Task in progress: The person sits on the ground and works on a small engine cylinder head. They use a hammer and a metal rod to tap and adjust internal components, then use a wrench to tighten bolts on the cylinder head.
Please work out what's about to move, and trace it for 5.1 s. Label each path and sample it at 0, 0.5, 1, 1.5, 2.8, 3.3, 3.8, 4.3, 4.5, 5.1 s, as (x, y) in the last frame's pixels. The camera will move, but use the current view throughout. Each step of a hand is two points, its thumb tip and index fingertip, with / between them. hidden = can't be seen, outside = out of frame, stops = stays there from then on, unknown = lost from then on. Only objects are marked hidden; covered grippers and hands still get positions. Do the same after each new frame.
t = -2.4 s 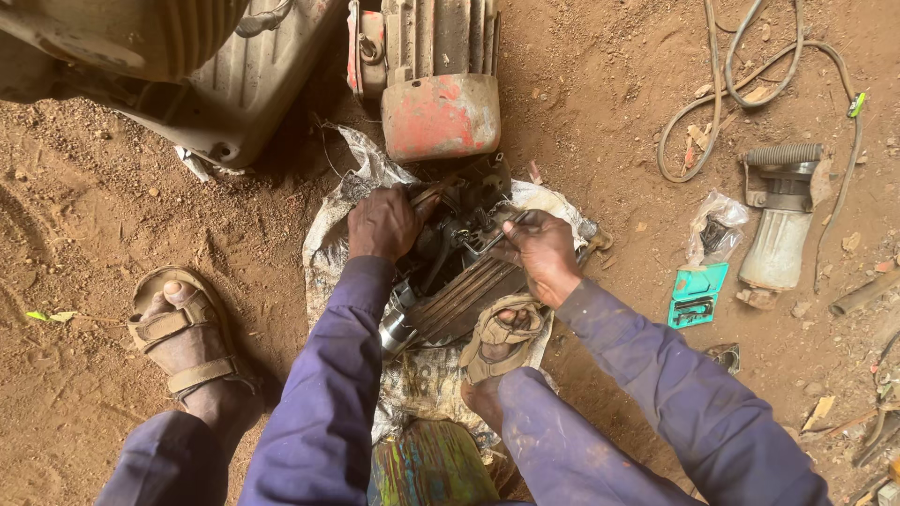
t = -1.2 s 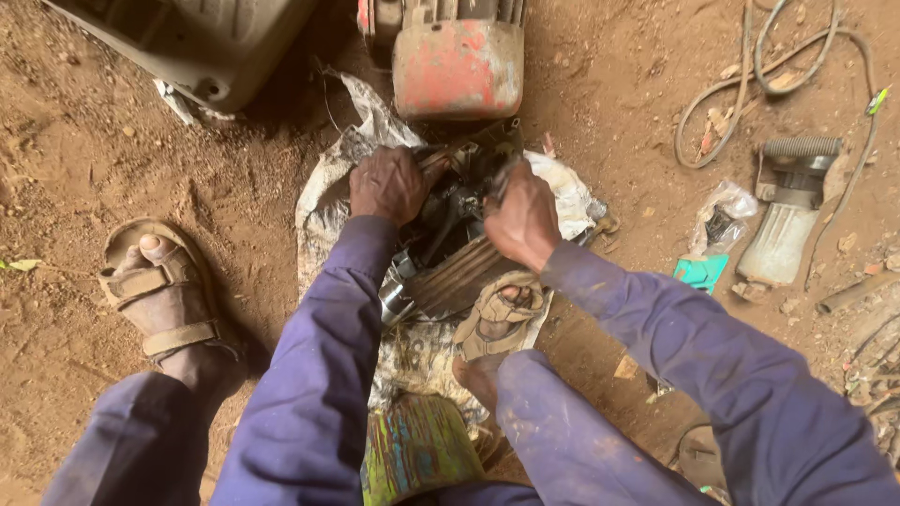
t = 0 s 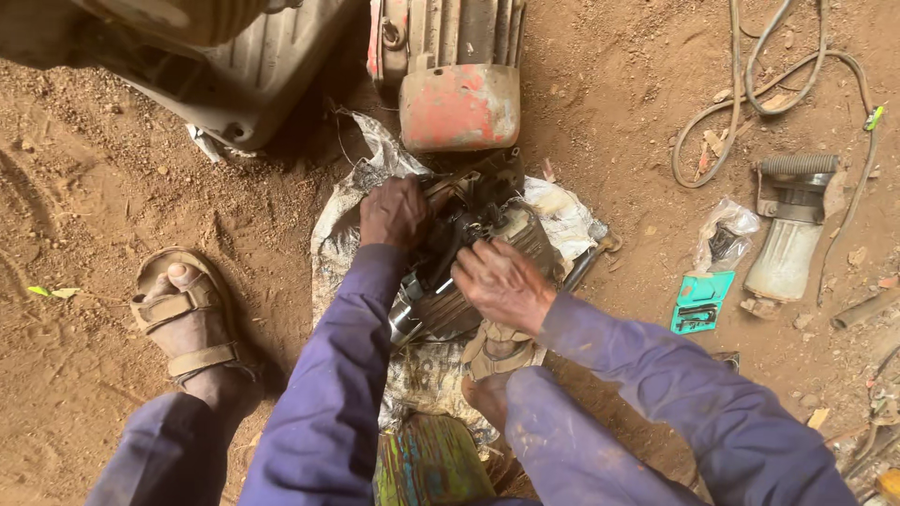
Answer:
metal T-handle socket wrench: (465, 259) (507, 235) (507, 236) (504, 234) hidden (470, 265) (474, 254) (507, 238) stops
right hand: (476, 284)/(472, 273) (512, 222)/(511, 216) (511, 224)/(510, 223) (508, 223)/(503, 224) (469, 243)/(466, 240) (475, 297)/(458, 268) (488, 268)/(481, 270) (516, 223)/(506, 217) (516, 223)/(508, 223) (507, 218)/(515, 224)

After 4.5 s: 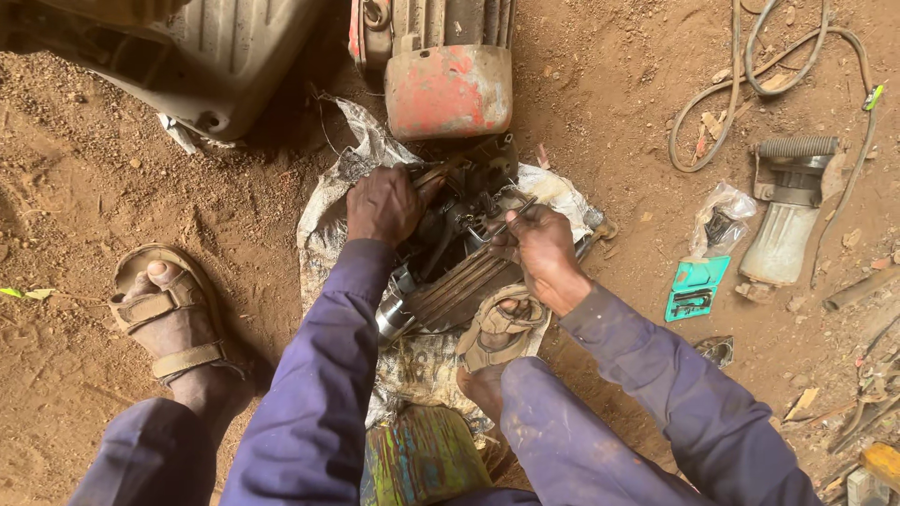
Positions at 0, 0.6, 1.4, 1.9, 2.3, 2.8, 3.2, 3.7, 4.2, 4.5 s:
metal T-handle socket wrench: (503, 225) (498, 221) (470, 254) (471, 251) (468, 247) (469, 239) (452, 281) (483, 249) (482, 246) (478, 238)
right hand: (510, 211)/(502, 210) (501, 206)/(508, 212) (458, 308)/(455, 268) (448, 275)/(488, 253) (453, 273)/(482, 251) (475, 272)/(464, 258) (469, 272)/(465, 269) (486, 259)/(486, 260) (485, 248)/(480, 258) (481, 245)/(490, 263)

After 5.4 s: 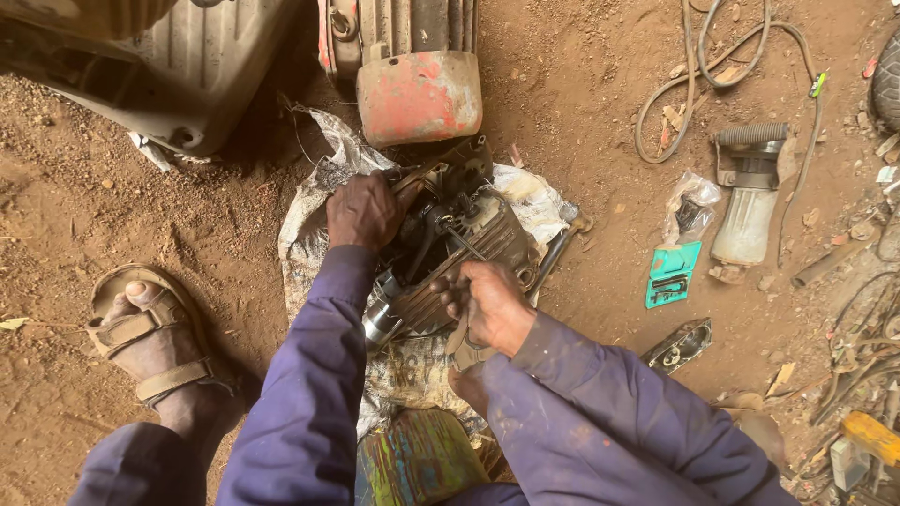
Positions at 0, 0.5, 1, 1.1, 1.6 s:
left hand: (413, 188)/(377, 202) (406, 190)/(367, 200) (405, 189)/(361, 198) (405, 187)/(364, 198) (351, 180)/(314, 176)
right hand: (457, 271)/(451, 277) (561, 274)/(559, 256) (512, 353)/(515, 336) (479, 393)/(481, 377) (455, 432)/(459, 422)

